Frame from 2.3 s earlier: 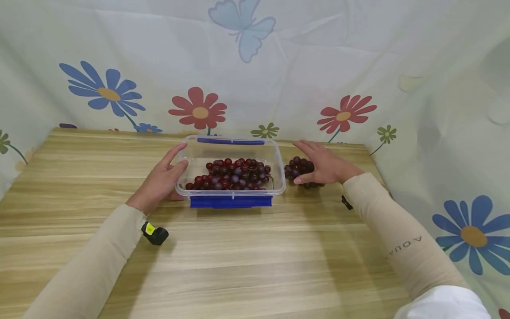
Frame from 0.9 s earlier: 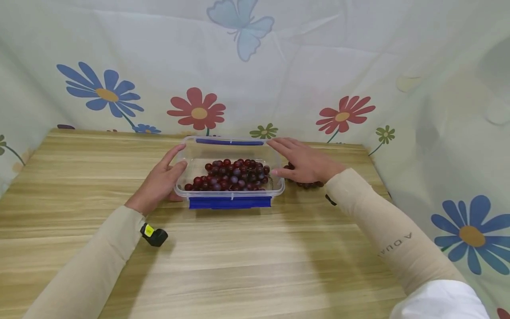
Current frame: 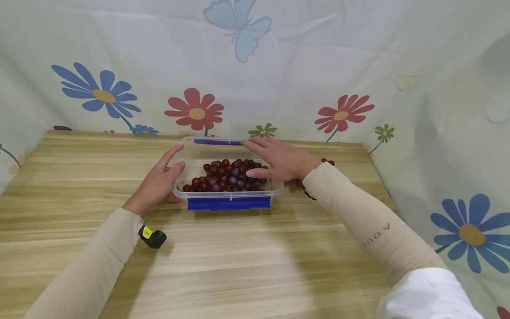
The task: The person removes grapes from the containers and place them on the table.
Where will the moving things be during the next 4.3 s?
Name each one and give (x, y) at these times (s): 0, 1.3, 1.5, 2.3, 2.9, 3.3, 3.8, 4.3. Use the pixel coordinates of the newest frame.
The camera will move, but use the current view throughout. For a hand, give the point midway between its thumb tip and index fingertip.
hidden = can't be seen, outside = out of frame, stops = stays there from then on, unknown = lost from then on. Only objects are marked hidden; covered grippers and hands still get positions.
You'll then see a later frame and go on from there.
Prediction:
right hand: (240, 158) (221, 170) (221, 171) (233, 169) (231, 168) (224, 171) stops

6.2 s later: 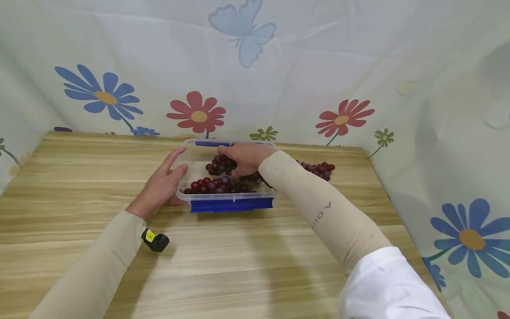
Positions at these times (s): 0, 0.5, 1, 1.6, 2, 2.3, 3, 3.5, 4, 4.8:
bunch of purple grapes with stem: (237, 169) (237, 168) (235, 165) (233, 161) (236, 161) (241, 161) (256, 163) (268, 164) (280, 166) (297, 172)
right hand: (221, 167) (222, 166) (219, 163) (216, 160) (220, 160) (226, 161) (240, 160) (249, 161) (261, 162) (280, 169)

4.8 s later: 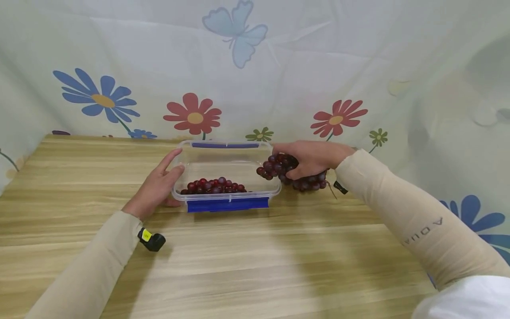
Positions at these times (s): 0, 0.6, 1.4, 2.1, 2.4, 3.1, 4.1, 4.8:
bunch of purple grapes with stem: (292, 171) (300, 173) (311, 176) (316, 179) (316, 182) (314, 186) (313, 189) (314, 191)
right hand: (275, 168) (283, 172) (294, 172) (298, 178) (298, 181) (297, 184) (297, 188) (297, 190)

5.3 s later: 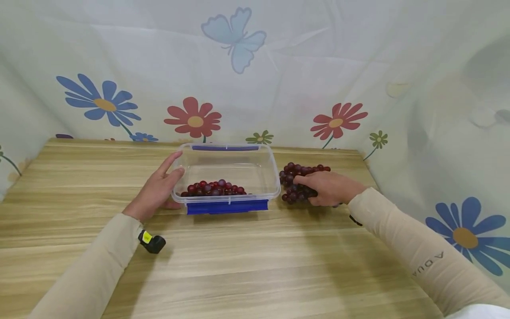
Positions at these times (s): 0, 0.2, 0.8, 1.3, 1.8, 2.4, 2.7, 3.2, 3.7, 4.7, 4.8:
bunch of purple grapes with stem: (313, 194) (313, 195) (311, 196) (310, 195) (310, 194) (310, 194) (310, 195) (308, 196) (306, 197) (300, 198) (300, 198)

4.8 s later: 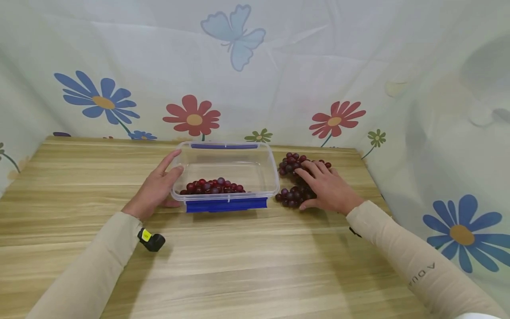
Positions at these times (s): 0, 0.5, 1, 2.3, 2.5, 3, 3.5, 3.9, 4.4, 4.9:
right hand: (291, 188) (289, 188) (283, 182) (230, 174) (222, 175) (208, 183) (204, 188) (205, 189) (204, 190) (201, 189)

